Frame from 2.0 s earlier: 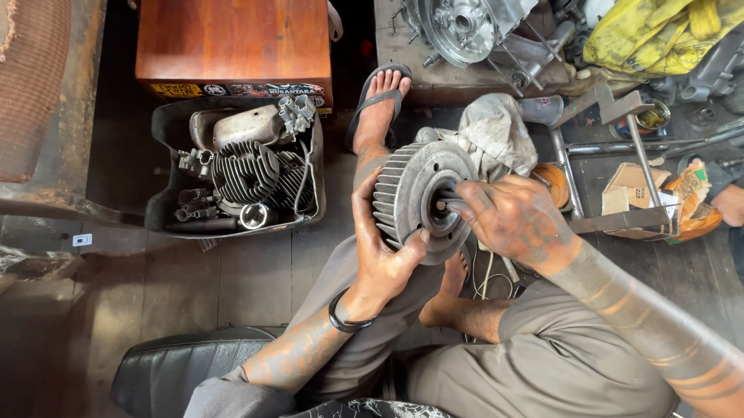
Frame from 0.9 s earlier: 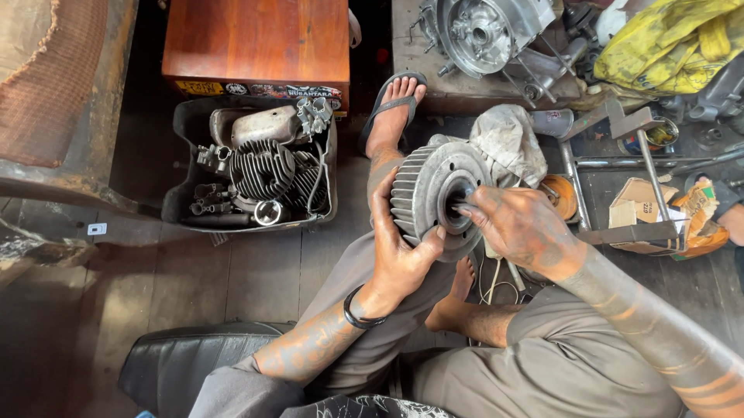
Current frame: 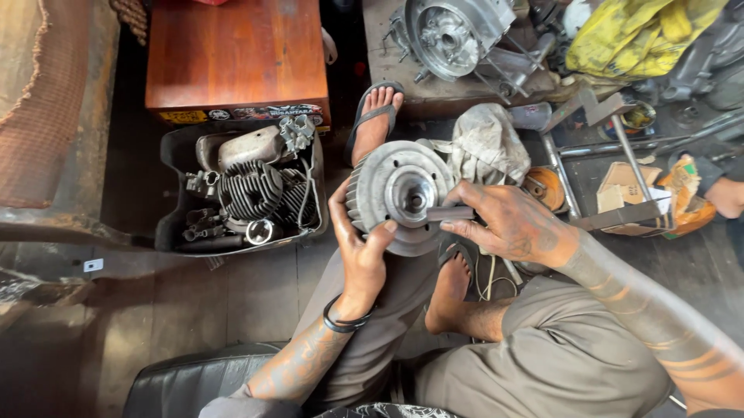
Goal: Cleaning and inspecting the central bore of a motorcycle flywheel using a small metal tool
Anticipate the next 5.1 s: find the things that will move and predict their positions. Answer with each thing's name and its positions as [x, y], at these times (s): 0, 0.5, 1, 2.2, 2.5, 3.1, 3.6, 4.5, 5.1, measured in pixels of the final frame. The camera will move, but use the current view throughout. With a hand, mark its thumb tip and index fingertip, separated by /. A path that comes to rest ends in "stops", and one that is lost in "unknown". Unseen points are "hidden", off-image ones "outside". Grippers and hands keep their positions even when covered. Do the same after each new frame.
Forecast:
round finned metal engine part: [401, 197] [417, 207] [413, 220] [411, 213] [406, 213] [404, 210] [403, 210] [410, 212] [412, 210]
small flat dark gray tool: [449, 214] [456, 216] [456, 235] [565, 170] [504, 193] [483, 190] [433, 226] [429, 210] [436, 202]
left hand: [392, 226]/[351, 177] [421, 239]/[379, 186] [415, 260]/[375, 187] [405, 241]/[369, 183] [397, 242]/[360, 184] [396, 244]/[352, 183] [399, 243]/[354, 182] [404, 248]/[358, 183] [403, 239]/[362, 183]
right hand: [449, 226]/[446, 207] [452, 233]/[446, 209] [452, 248]/[457, 231] [568, 178]/[560, 157] [515, 200]/[506, 191] [490, 189]/[482, 179] [446, 224]/[437, 218] [444, 209]/[427, 202] [446, 202]/[448, 185]

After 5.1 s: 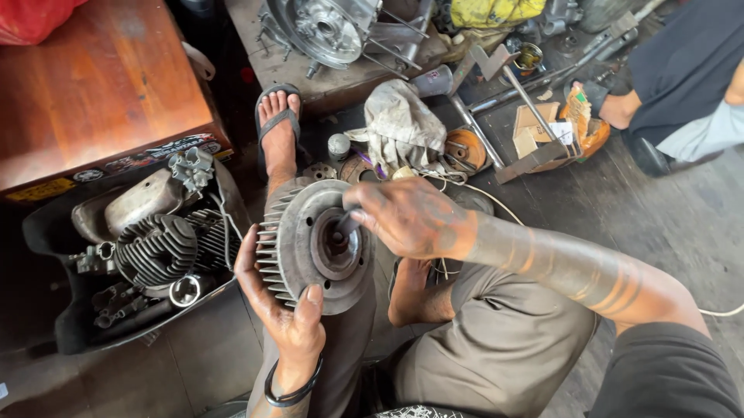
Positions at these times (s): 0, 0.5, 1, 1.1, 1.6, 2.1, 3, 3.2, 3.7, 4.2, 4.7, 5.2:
small flat dark gray tool: [345, 222] [340, 232] [341, 238] [341, 228] [341, 228] [340, 227] [344, 229] [345, 231] [340, 239] [346, 240] [347, 237] [353, 229]
left hand: [313, 287]/[253, 231] [314, 285]/[250, 230] [313, 285]/[249, 231] [314, 286]/[249, 230] [314, 286]/[249, 231] [308, 286]/[245, 231] [319, 280]/[255, 227] [320, 281]/[256, 228] [300, 299]/[245, 251] [321, 300]/[253, 253] [296, 287]/[236, 244] [315, 295]/[245, 241]
right hand: [356, 218]/[352, 201] [346, 230]/[345, 214] [348, 234]/[350, 219] [350, 225]/[351, 203] [347, 223]/[354, 207] [346, 222]/[353, 207] [353, 226]/[357, 214] [354, 232]/[357, 213] [349, 235]/[353, 214] [355, 228]/[350, 217] [356, 225]/[351, 213] [363, 212]/[354, 201]

